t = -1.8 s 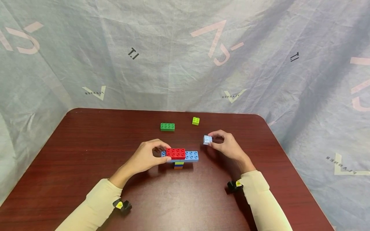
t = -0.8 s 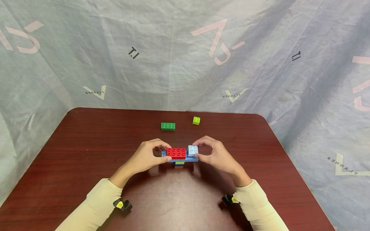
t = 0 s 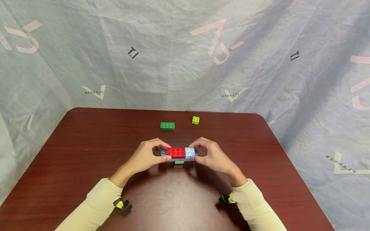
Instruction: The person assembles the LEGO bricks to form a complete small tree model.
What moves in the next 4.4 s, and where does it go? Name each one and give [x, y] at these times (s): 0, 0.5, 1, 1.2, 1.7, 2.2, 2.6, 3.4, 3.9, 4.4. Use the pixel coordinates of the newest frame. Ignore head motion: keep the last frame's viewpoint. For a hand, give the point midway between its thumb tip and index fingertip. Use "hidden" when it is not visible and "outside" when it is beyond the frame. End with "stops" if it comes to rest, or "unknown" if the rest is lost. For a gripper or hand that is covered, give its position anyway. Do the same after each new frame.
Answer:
left hand: [173, 154] [173, 154] [173, 154] [173, 154] [173, 154] [172, 150] [168, 134] [168, 125] stops

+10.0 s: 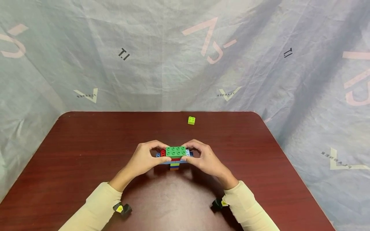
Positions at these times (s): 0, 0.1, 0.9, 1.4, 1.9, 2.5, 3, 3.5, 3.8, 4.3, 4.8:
lime green square LEGO brick: [191, 121] [191, 121] [191, 121] [191, 121] [191, 121] [191, 121] [191, 121] [189, 124] [185, 130] [178, 142] [174, 148]
right hand: [183, 155] [183, 155] [194, 131] [196, 118] [196, 119] [195, 121] [196, 122] [194, 125] [191, 131] [185, 144] [181, 150]

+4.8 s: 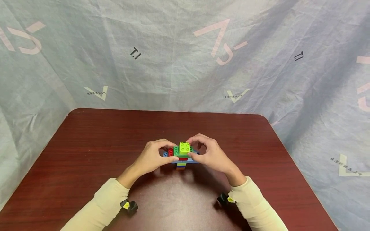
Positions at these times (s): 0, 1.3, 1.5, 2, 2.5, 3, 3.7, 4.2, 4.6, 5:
multicolored LEGO tree assembly: [182, 161] [182, 161] [182, 161] [182, 161] [181, 160] [181, 160] [181, 154] [181, 144] stops
pale blue square LEGO brick: hidden hidden hidden hidden [194, 154] [193, 153] [191, 149] [189, 139] stops
green rectangular LEGO brick: [182, 153] [181, 153] [180, 153] [182, 153] [182, 155] [182, 154] [182, 145] [181, 134] stops
lime green square LEGO brick: [184, 148] [184, 149] [185, 148] [185, 148] [183, 148] [183, 148] [183, 138] [181, 128] stops
left hand: [180, 154] [183, 149] [183, 149] [184, 150] [177, 153] [174, 154] [173, 146] [174, 137] stops
right hand: [189, 150] [189, 150] [189, 150] [189, 151] [189, 151] [194, 154] [194, 148] [192, 138] stops

